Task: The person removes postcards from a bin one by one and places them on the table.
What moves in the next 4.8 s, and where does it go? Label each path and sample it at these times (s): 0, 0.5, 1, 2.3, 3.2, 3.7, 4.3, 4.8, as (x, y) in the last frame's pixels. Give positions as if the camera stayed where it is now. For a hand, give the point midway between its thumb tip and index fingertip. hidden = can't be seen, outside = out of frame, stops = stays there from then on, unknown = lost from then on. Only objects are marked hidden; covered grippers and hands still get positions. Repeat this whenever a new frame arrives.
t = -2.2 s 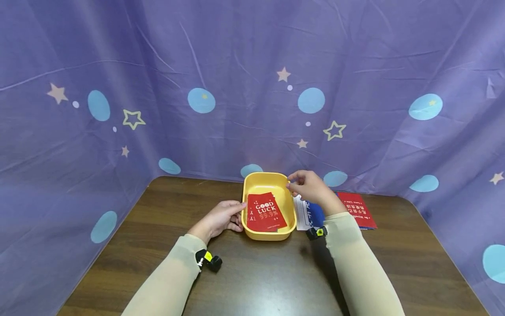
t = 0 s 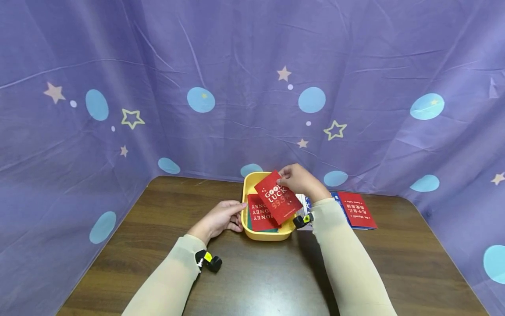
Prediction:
red GOOD LUCK postcard: (279, 197) (317, 189) (353, 193) (359, 208) (360, 209) (364, 212) stops
right hand: (273, 182) (315, 175) (350, 178) (356, 199) (357, 205) (351, 190) (301, 182) (270, 186)

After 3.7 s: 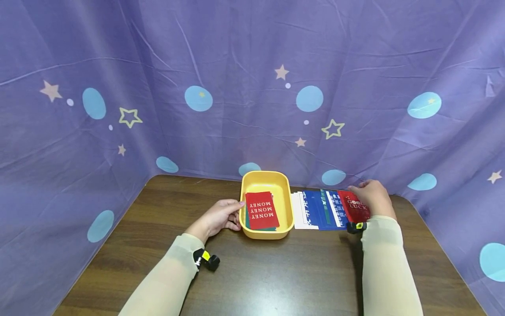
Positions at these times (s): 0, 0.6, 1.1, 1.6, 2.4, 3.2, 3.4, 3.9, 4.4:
red MONEY postcard: (262, 210) (262, 210) (262, 210) (262, 211) (266, 200) (295, 185) (306, 183) (330, 181) (362, 188)
right hand: (349, 189) (299, 181) (269, 184) (256, 199) (262, 192) (290, 174) (302, 172) (326, 171) (361, 177)

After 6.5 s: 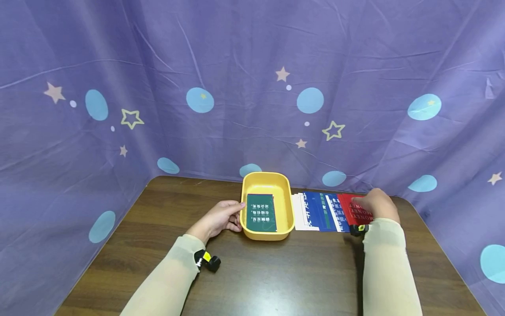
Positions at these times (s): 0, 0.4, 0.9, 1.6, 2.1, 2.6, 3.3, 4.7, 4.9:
dark green postcard: (261, 212) (261, 212) (261, 212) (261, 212) (260, 213) (261, 211) (279, 192) (364, 195) (369, 202)
right hand: (355, 202) (329, 185) (292, 185) (261, 188) (254, 201) (258, 202) (277, 179) (365, 180) (371, 188)

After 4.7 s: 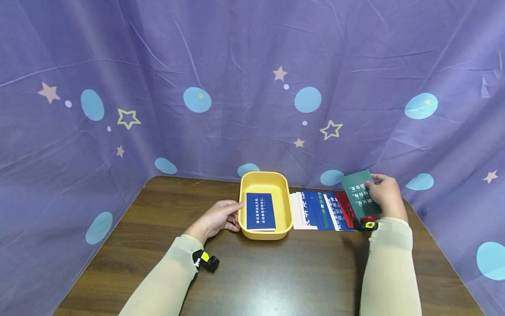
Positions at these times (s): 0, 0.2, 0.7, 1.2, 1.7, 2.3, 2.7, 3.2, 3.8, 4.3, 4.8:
dark green postcard: (361, 194) (367, 201) (365, 207) (362, 210) (361, 210) (359, 210) stops
right hand: (363, 179) (369, 187) (363, 194) (356, 200) (354, 203) (354, 199) (326, 184) (289, 182) (257, 190) (254, 201) (257, 201)

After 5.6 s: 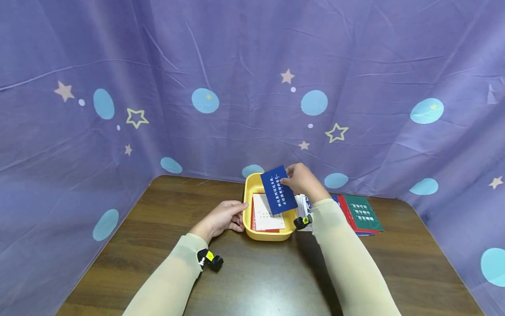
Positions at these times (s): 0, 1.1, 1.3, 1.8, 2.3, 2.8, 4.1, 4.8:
blue postcard with white text: (279, 190) (330, 186) (340, 186) (359, 195) (368, 206) (367, 210) stops
right hand: (279, 181) (328, 171) (337, 171) (361, 180) (373, 197) (364, 200) (339, 178) (282, 185)

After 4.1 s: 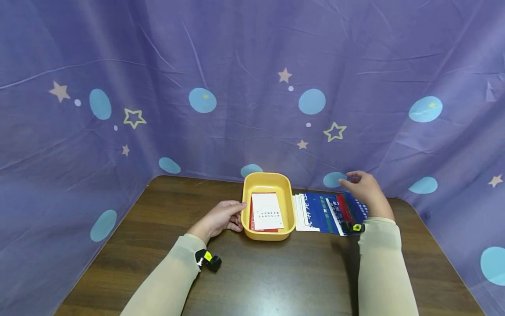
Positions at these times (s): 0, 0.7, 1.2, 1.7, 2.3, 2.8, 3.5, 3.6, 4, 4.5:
white postcard with small text: (267, 212) (267, 212) (267, 212) (264, 212) (262, 204) (265, 195) (292, 186) (297, 184) (321, 185) (360, 194)
right hand: (337, 178) (280, 184) (260, 191) (255, 202) (262, 187) (269, 184) (298, 172) (304, 171) (329, 176) (368, 180)

